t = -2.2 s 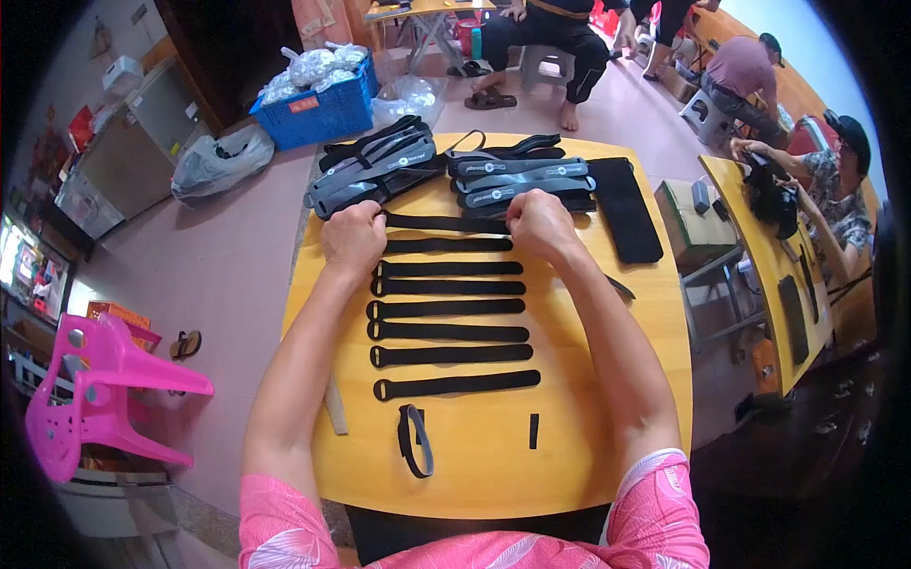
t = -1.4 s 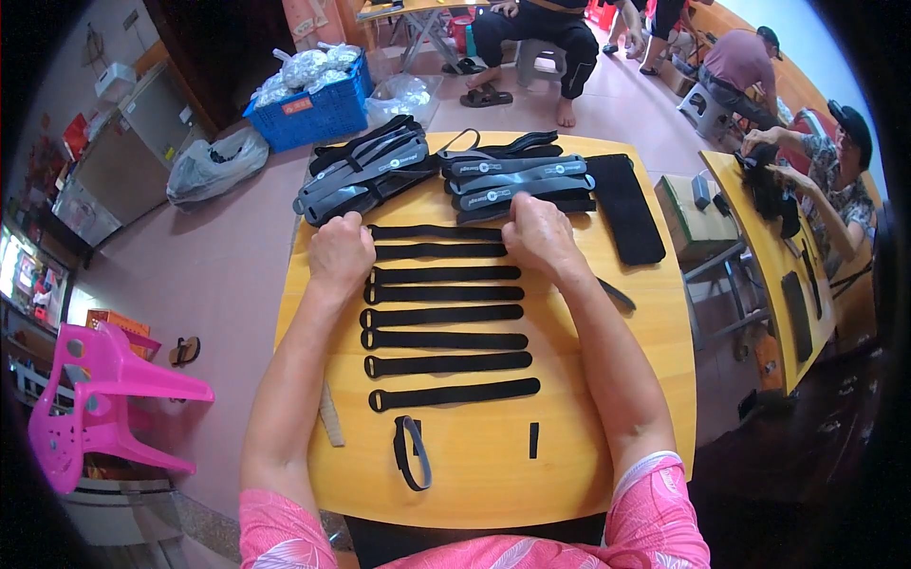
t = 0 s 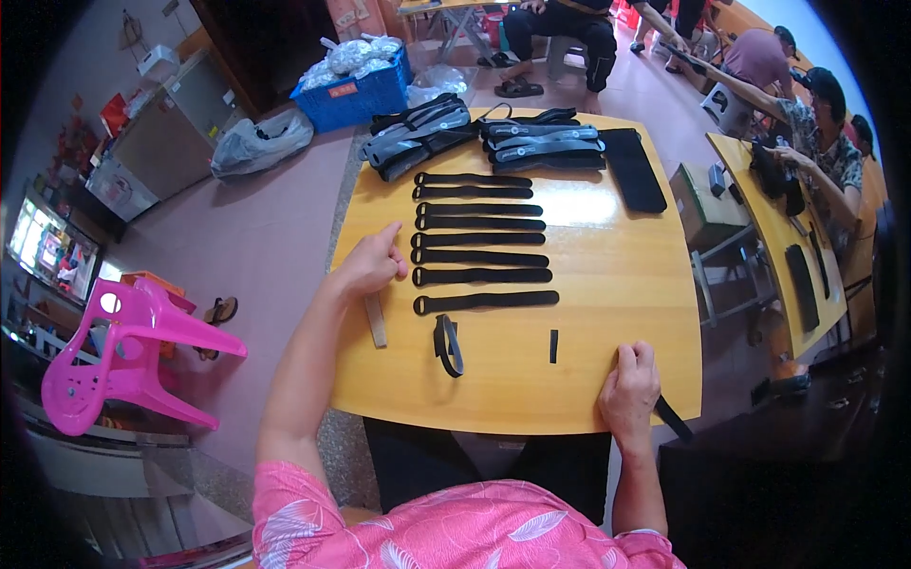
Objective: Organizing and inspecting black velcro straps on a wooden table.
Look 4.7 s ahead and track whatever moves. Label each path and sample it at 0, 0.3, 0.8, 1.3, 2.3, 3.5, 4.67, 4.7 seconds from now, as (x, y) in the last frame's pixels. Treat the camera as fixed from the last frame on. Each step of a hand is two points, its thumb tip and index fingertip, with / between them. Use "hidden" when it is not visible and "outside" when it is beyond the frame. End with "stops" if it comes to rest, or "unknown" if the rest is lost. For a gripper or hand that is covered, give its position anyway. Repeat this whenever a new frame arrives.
black velcro strap: (666, 414) (665, 413) (667, 411) (669, 414) (519, 449) (522, 459) stops
left hand: (387, 263)/(404, 231) (393, 263)/(417, 246) (395, 240)/(409, 237) (403, 227)/(415, 213) (508, 450)/(519, 451) (512, 459)/(520, 460) (520, 459)/(521, 459) (521, 459)/(521, 459)
right hand: (622, 371)/(625, 358) (621, 371)/(624, 357) (621, 372)/(624, 359) (618, 379)/(626, 350) (517, 468)/(524, 443) (514, 476)/(525, 449) (532, 459)/(536, 460) (532, 459)/(535, 459)

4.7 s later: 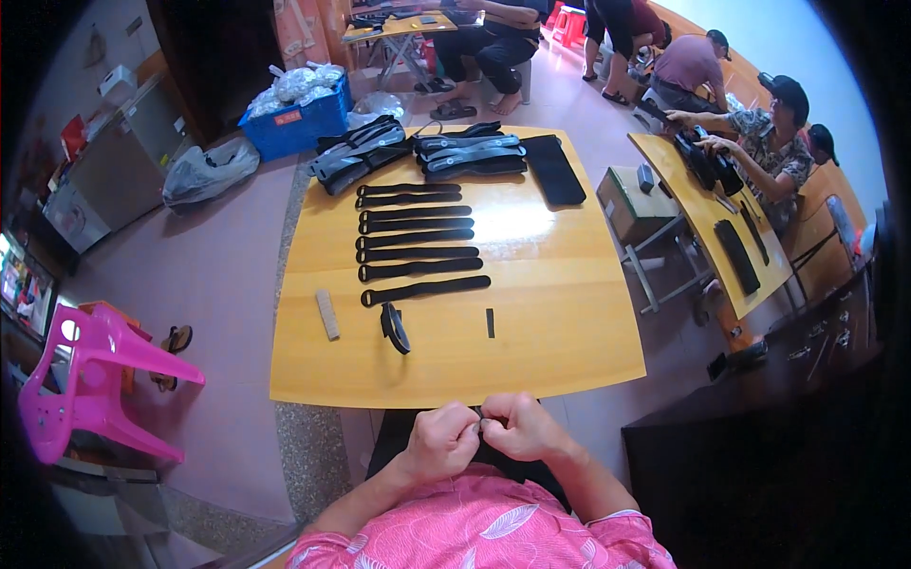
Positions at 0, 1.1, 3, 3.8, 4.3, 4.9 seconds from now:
black velcro strap: (480, 424) (486, 423) (483, 442) (483, 420) stops

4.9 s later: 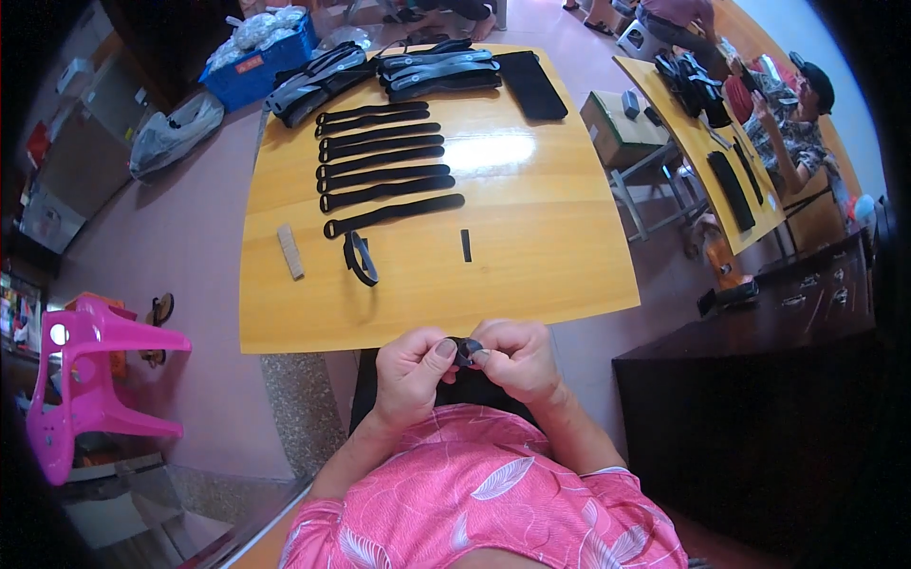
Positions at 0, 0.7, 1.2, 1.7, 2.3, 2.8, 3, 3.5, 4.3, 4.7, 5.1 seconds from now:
black velcro strap: (460, 351) (464, 348) (451, 322) (450, 338) (318, 368) (461, 358) (499, 325) (502, 292) (505, 290) (506, 286) (473, 177)
gray velcro strap with logo: (473, 350) (479, 347) (508, 310) (493, 337) (701, 273) (514, 353) (538, 326) (544, 297) (543, 295) (545, 289) (509, 164)
left hand: (452, 345)/(458, 357) (463, 352)/(465, 366) (388, 320)/(401, 333) (445, 341)/(436, 339) (293, 354)/(288, 357) (407, 350)/(388, 329) (295, 232)/(285, 184) (294, 202)/(306, 168) (296, 185)/(307, 185) (298, 164)/(304, 166) (385, 133)/(404, 112)
right hand: (478, 355)/(477, 362) (472, 362)/(472, 375) (546, 298)/(545, 316) (463, 342)/(456, 330) (736, 273)/(720, 259) (477, 378)/(465, 358) (502, 346)/(499, 343) (509, 317)/(502, 311) (511, 314)/(503, 310) (514, 305)/(504, 307) (483, 176)/(482, 184)

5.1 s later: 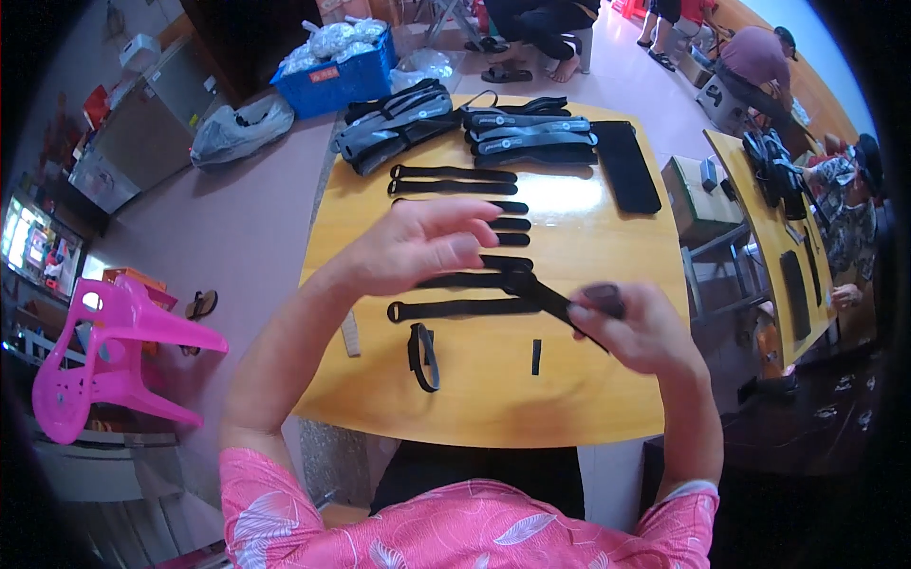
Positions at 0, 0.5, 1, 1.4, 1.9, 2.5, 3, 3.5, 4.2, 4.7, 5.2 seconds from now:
black velcro strap: (562, 309) (473, 250) (332, 208) (344, 248) stops
gray velcro strap with logo: (604, 300) (565, 250) (527, 220) (605, 302) (566, 392) (539, 424) (507, 441) (500, 459) (481, 468) (482, 460) (579, 419)
looped black and gray velcro strap: (423, 357) (423, 357) (423, 357) (423, 357) (423, 357) (383, 392) (447, 464) (447, 490) (441, 485) (414, 485) (316, 282)
left hand: (475, 249)/(498, 214) (417, 231)/(421, 230) (317, 234)/(319, 225) (321, 294)/(317, 279) (423, 369)/(414, 353) (355, 413)/(351, 385) (425, 476)/(429, 448) (450, 484)/(452, 468) (446, 455)/(452, 458) (410, 466)/(414, 453) (295, 281)/(295, 278)
right hand: (574, 313)/(570, 315) (550, 274)/(553, 268) (508, 236)/(516, 231) (611, 299)/(585, 274) (570, 409)/(563, 393) (529, 432)/(519, 417) (483, 452)/(476, 443) (469, 472)/(463, 464) (460, 488)/(468, 481) (452, 477)/(451, 462) (595, 402)/(557, 404)

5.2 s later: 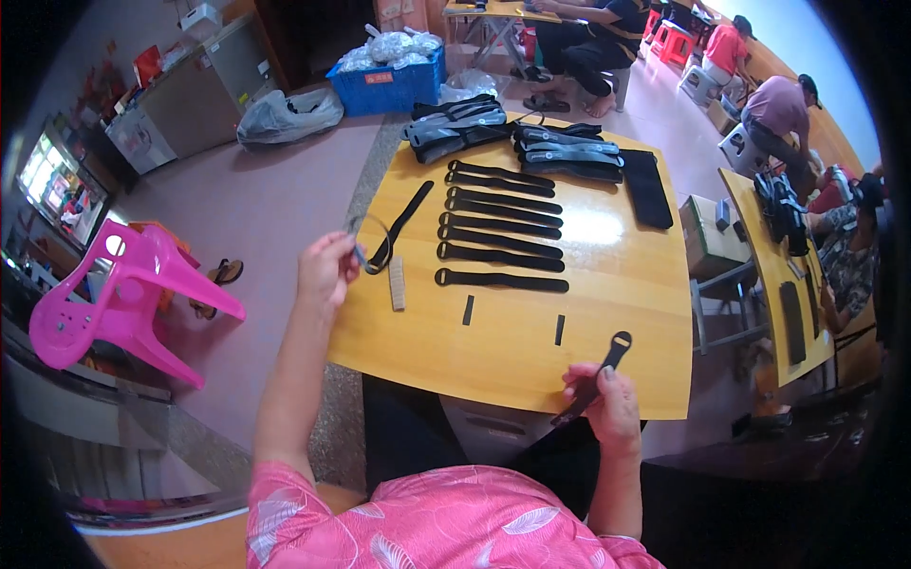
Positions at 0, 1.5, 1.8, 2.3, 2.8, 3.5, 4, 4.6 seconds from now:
gray velcro strap with logo: (594, 384) (497, 405) (512, 352) (517, 327) (517, 325) (518, 311) stops
looped black and gray velcro strap: (370, 243) (400, 171) stops
left hand: (352, 238)/(352, 235) (457, 376)/(461, 374) (449, 333)/(451, 331) (445, 313)/(451, 313) (449, 313)/(453, 302) (455, 301)/(453, 300) stops
right hand: (608, 368)/(575, 370) (540, 436)/(530, 439) (577, 371)/(570, 373) (590, 337)/(585, 329) (586, 338)/(583, 328) (589, 313)/(589, 313) stops

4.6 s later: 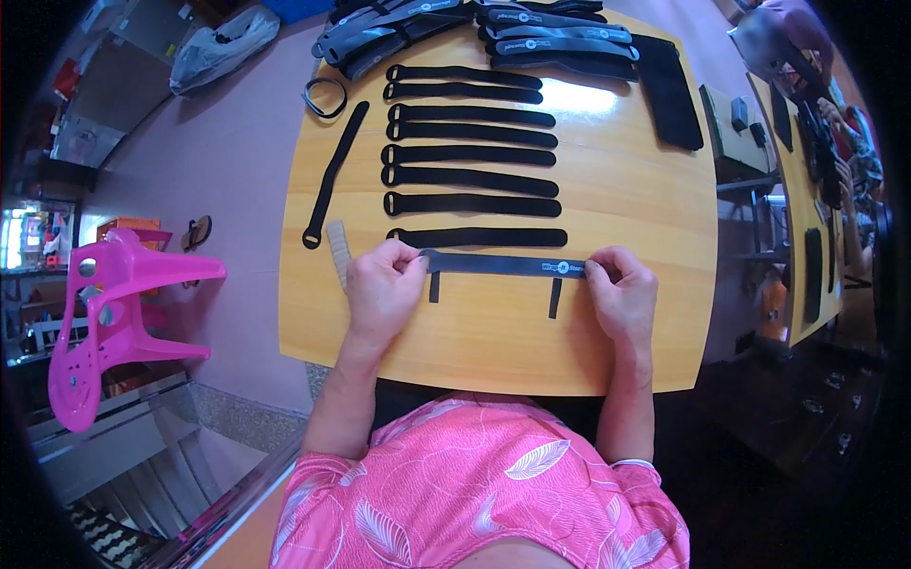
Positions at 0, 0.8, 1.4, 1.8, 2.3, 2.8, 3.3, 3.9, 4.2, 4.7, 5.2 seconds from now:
black velcro strap: (333, 172) (333, 172) (333, 172) (333, 172) (333, 172) (333, 172) (333, 172) (333, 172) (333, 172) (330, 166) (469, 332)
looped black and gray velcro strap: (325, 97) (325, 97) (325, 97) (325, 97) (325, 97) (325, 97) (325, 97) (325, 97) (325, 97) (324, 100) (368, 350)
left hand: (423, 258)/(418, 262) (417, 259)/(414, 261) (421, 256)/(417, 259) (417, 257)/(415, 258) (421, 259)/(418, 260) (419, 260)/(410, 250) (461, 302)/(465, 270) (435, 298)/(437, 269) (329, 238)/(320, 218) (300, 222)/(296, 218) (443, 392)/(452, 381)
right hand: (595, 264)/(595, 263) (592, 266)/(594, 266) (595, 272)/(597, 275) (593, 270)/(595, 273) (592, 272)/(597, 276) (587, 272)/(598, 268) (538, 297)/(539, 274) (568, 313)/(588, 274) (571, 313)/(588, 276) (587, 320)/(607, 280) (473, 382)/(469, 324)

